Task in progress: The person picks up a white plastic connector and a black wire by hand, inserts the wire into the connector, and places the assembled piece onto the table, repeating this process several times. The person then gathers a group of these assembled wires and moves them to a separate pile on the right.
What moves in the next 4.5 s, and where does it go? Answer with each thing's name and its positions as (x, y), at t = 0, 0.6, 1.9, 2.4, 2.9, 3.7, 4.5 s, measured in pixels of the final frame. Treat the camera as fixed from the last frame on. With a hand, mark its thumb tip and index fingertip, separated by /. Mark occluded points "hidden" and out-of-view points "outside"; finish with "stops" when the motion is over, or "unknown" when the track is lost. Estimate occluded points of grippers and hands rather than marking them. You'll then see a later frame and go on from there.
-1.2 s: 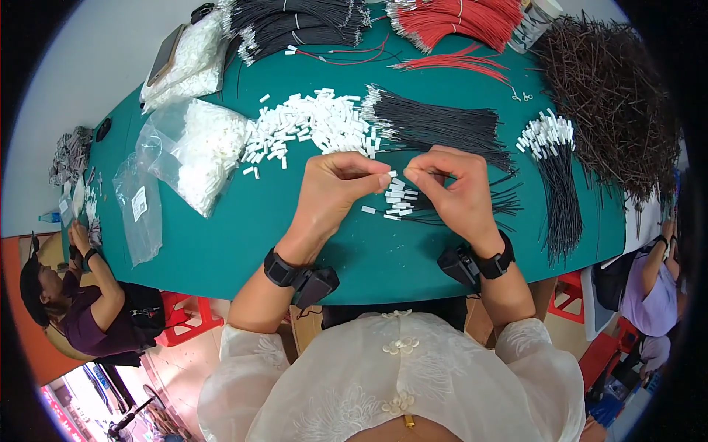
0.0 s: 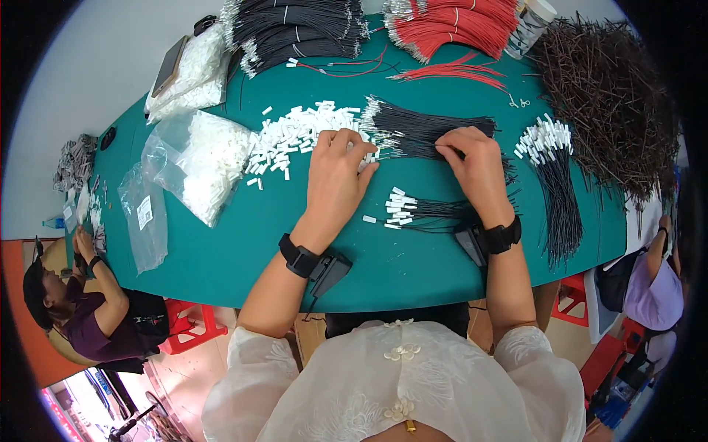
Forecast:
white plastic connector: hidden (370, 157) (376, 169) (378, 165) (375, 165) (380, 170) (394, 177)
thin black wire: (440, 147) (440, 169) (437, 177) (440, 176) (441, 176) (441, 179) (445, 182)
left hand: (369, 164)/(373, 150) (376, 165)/(368, 152) (365, 161)/(374, 163) (369, 164)/(373, 155) (373, 172)/(373, 158) (377, 177)/(378, 161) (386, 183)/(390, 173)
right hand: (443, 148)/(445, 142) (418, 172)/(412, 164) (413, 177)/(410, 167) (416, 176)/(414, 165) (420, 174)/(416, 165) (416, 179)/(415, 169) (417, 180)/(419, 176)

